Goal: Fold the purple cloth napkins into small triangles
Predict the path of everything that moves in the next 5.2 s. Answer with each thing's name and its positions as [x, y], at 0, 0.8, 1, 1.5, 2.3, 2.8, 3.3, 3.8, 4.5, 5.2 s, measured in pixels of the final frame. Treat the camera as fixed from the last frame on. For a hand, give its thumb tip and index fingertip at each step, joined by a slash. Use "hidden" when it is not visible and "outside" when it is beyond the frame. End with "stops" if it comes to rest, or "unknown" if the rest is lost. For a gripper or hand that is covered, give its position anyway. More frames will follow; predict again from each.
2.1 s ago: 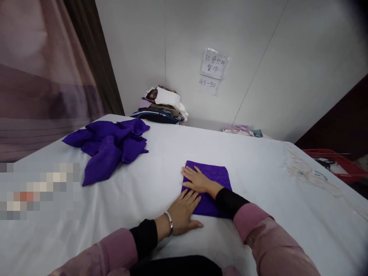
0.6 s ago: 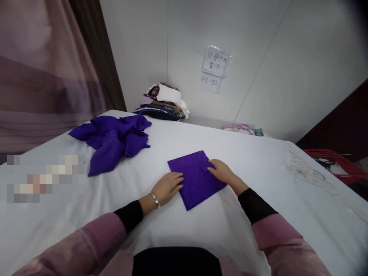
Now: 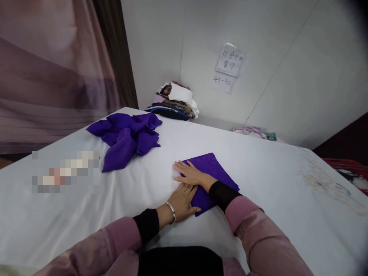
folded purple cloth napkin: [206, 182] [204, 184] [206, 182] [206, 178] [199, 173] [202, 175] [202, 176] [202, 173] [203, 200] [198, 208]
left hand: [201, 211]/[199, 187] [192, 176]/[188, 164] [192, 175]/[188, 164] [204, 210]/[209, 197] [189, 191]/[198, 188] [196, 193]/[196, 193] [200, 200]/[203, 194] [202, 188]/[204, 190] [193, 170]/[196, 177] [194, 173]/[198, 165]
right hand: [175, 180]/[173, 166] [205, 159]/[208, 153] [226, 155]/[227, 153] [235, 181]/[234, 180] [225, 193]/[215, 186] [227, 198]/[218, 192] [231, 199]/[224, 193] [227, 198]/[223, 186] [216, 174]/[215, 176] [204, 172]/[202, 168]

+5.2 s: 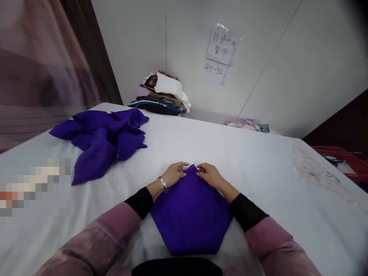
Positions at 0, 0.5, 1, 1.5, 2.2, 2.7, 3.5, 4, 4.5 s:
left hand: [186, 175]/[190, 165] [192, 167]/[193, 169] [193, 168]/[194, 170] [195, 170]/[197, 172] [194, 170]/[194, 173] [194, 169]/[194, 173] [193, 169]/[195, 173] [196, 173]/[198, 175] [194, 174]/[196, 173]
right hand: [197, 173]/[195, 168] [201, 169]/[199, 169] [203, 168]/[201, 169] [202, 168]/[200, 166] [201, 172]/[201, 170] [202, 171]/[201, 170] [202, 172]/[203, 172] [203, 170]/[202, 171] [202, 176]/[197, 172]

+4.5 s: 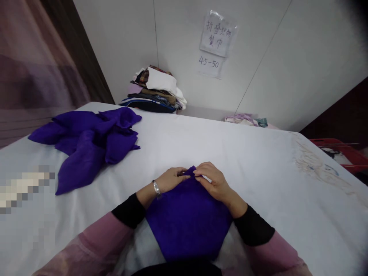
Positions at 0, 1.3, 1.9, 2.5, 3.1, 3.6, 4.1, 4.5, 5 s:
left hand: [191, 176]/[193, 174] [192, 177]/[198, 178] [195, 177]/[197, 178] [196, 175]/[193, 182] [194, 176]/[192, 181] [195, 174]/[190, 181] [192, 170]/[190, 175] [190, 167]/[188, 174] [194, 173]/[191, 180]
right hand: [199, 179]/[193, 175] [199, 173]/[197, 166] [202, 173]/[195, 169] [200, 182]/[191, 180] [197, 188]/[188, 187] [196, 187]/[188, 187] [202, 181]/[193, 176] [201, 182]/[195, 175] [201, 180]/[195, 169]

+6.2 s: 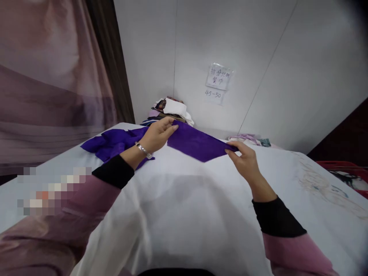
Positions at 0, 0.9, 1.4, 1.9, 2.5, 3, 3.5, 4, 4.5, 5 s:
folded purple cloth napkin: [198, 143] [190, 192] [188, 193] [188, 194] [189, 194] [186, 195] [189, 196] stops
left hand: [177, 129]/[177, 128] [164, 211]/[170, 212] [163, 213]/[168, 215] [162, 213]/[168, 216] [163, 215]/[169, 216] [173, 169]/[174, 167] [174, 169]/[174, 168] [176, 167]/[173, 168] [174, 166]/[173, 164] [174, 167]/[174, 161]
right hand: [228, 154]/[225, 147] [186, 188]/[183, 176] [180, 175]/[181, 166] [173, 170]/[172, 170] [175, 170]/[175, 170] [176, 168]/[175, 168] [196, 169]/[196, 169] [206, 170]/[206, 170] stops

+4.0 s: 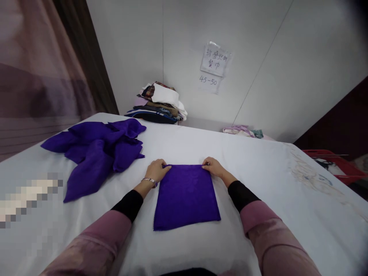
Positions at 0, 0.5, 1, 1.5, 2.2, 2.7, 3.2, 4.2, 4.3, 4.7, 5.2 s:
left hand: [170, 166]/[166, 167] [167, 165]/[166, 163] [168, 166]/[168, 160] [169, 166]/[168, 161] [165, 167]/[168, 161] [163, 167]/[168, 160] [163, 165]/[166, 159] [189, 180]/[187, 168] [189, 180]/[187, 168] unknown
right hand: [203, 167]/[203, 167] [205, 166]/[202, 164] [206, 167]/[203, 165] [208, 165]/[205, 164] [183, 177]/[182, 165] [191, 177]/[196, 164] [197, 172]/[200, 163] [196, 177]/[200, 166] [197, 179]/[201, 168] [207, 229]/[208, 203] [205, 206]/[205, 184]

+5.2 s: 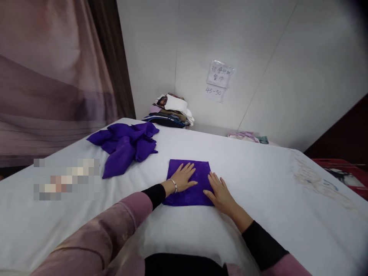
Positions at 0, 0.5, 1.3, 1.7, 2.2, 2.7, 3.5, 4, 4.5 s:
left hand: [197, 181]/[196, 168] [188, 177]/[184, 167] [183, 167]/[181, 159] [171, 204]/[176, 188] [187, 172]/[185, 162] [195, 171]/[192, 161] [180, 166]/[175, 159] [188, 170]/[185, 161] [189, 170]/[185, 161]
right hand: [205, 190]/[206, 175] [200, 175]/[205, 167] [200, 171]/[203, 163] [202, 195]/[202, 180] [198, 169]/[202, 161] [196, 170]/[198, 162] [195, 171]/[198, 162] [191, 167]/[195, 159] [198, 166]/[201, 160]

